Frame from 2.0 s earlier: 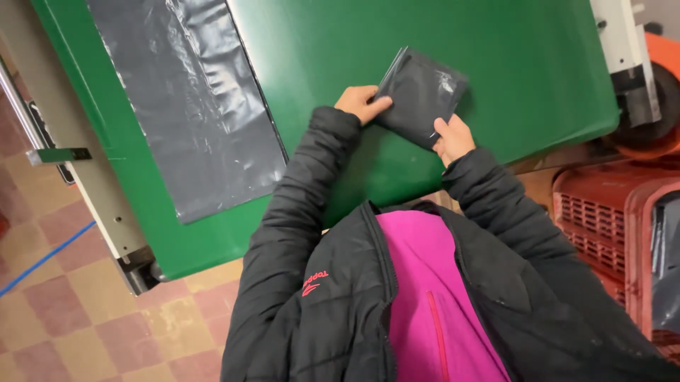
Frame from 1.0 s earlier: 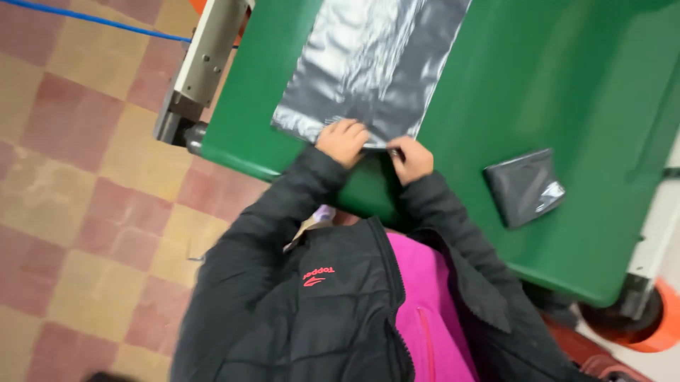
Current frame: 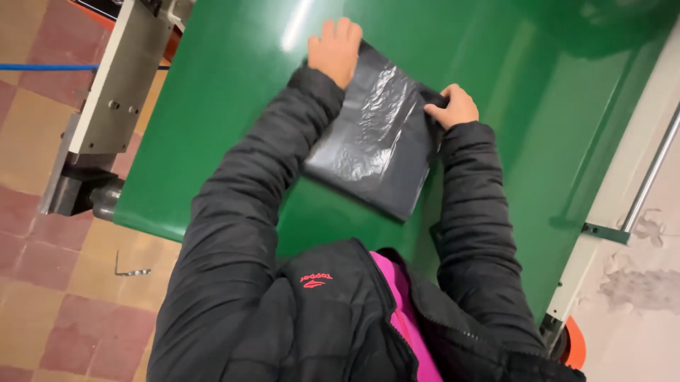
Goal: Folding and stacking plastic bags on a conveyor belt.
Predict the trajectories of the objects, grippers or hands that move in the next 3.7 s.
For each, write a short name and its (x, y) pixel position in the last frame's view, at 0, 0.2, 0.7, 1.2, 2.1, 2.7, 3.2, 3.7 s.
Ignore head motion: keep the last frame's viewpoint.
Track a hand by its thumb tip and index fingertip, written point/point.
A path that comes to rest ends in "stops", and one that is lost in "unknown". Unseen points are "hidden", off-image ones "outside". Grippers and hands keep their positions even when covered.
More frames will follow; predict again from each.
dark gray plastic bag: (487, 236) (487, 236) (487, 236) (487, 236) (487, 236) (467, 214) (525, 265) (526, 332)
dark gray plastic bag: (374, 133) (366, 132) (366, 155) (387, 185) (465, 211) (474, 206) (500, 237) (554, 349)
left hand: (366, 65)/(357, 49) (392, 120)/(385, 106) (311, 127)/(304, 102) (350, 216)/(342, 206) (471, 212)/(464, 202) (478, 189)/(472, 174) (527, 259)/(551, 254) (557, 341)/(582, 343)
right hand: (428, 106)/(446, 96) (423, 112)/(435, 106) (394, 201)/(392, 197) (352, 231)/(353, 214) (478, 211)/(488, 206) (492, 214)/(517, 215) (527, 265)/(560, 244) (562, 354)/(563, 350)

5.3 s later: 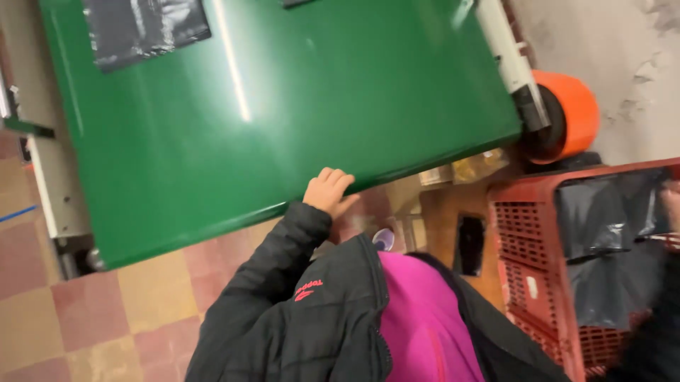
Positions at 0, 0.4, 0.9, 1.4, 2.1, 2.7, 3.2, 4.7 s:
dark gray plastic bag: (300, 3) (300, 3) (309, 67) (241, 59) (318, 95) (308, 81) (332, 80) (346, 114)
dark gray plastic bag: (147, 27) (147, 27) (147, 27) (147, 27) (147, 27) (147, 27) (147, 27) (4, 166)
left hand: (356, 197)/(351, 180) (353, 190)/(353, 160) (350, 185)/(348, 150) (312, 190)/(312, 183) (271, 77)/(265, 76) (249, 93)/(292, 92) (305, 145)/(294, 120) (224, 203)/(210, 185)

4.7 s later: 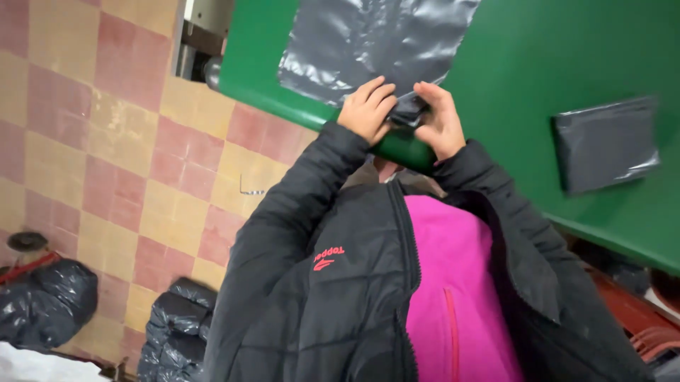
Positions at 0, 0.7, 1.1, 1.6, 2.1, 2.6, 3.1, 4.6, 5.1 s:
dark gray plastic bag: (608, 144) (608, 144) (608, 144) (608, 144) (608, 144) (608, 144) (608, 144) hidden (634, 279)
dark gray plastic bag: (377, 40) (439, 50) (441, 27) (439, 12) (442, 30) (456, 45) (498, 63) hidden (661, 289)
left hand: (392, 126)/(394, 99) (384, 0)/outside outside outside (362, 67)/(367, 31) (420, 38)/(414, 56) (479, 34)/(462, 22) outside (581, 137)/(557, 139)
right hand: (420, 127)/(426, 87) (525, 69)/(531, 65) outside (498, 6)/outside (458, 89)/(458, 74) (422, 110)/(419, 92) (481, 97)/(487, 87) unknown

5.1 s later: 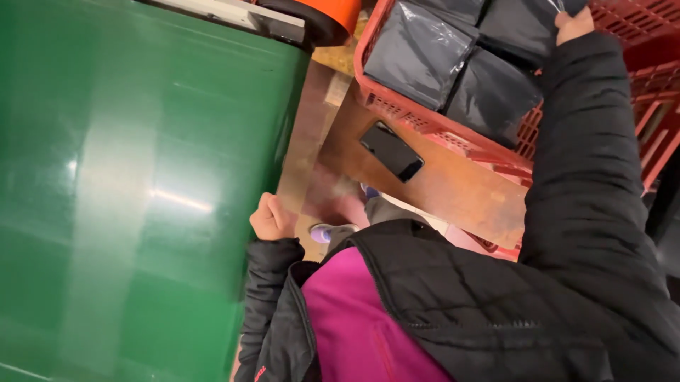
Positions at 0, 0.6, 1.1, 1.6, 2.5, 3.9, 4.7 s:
dark gray plastic bag: hidden hidden hidden (120, 57) (250, 155) (256, 172) (237, 204)
left hand: (277, 194)/(279, 206) (288, 192)/(295, 202) (261, 218)/(272, 222) (276, 210)/(270, 220) (328, 214)/(292, 195) (184, 183)/(169, 187) (252, 246)/(223, 238)
right hand: (563, 9)/outside (440, 22)/(444, 41) (319, 117)/(329, 111) (329, 94)/(331, 70) (336, 112)/(348, 82) (247, 116)/(241, 97) (293, 178)/(286, 181)

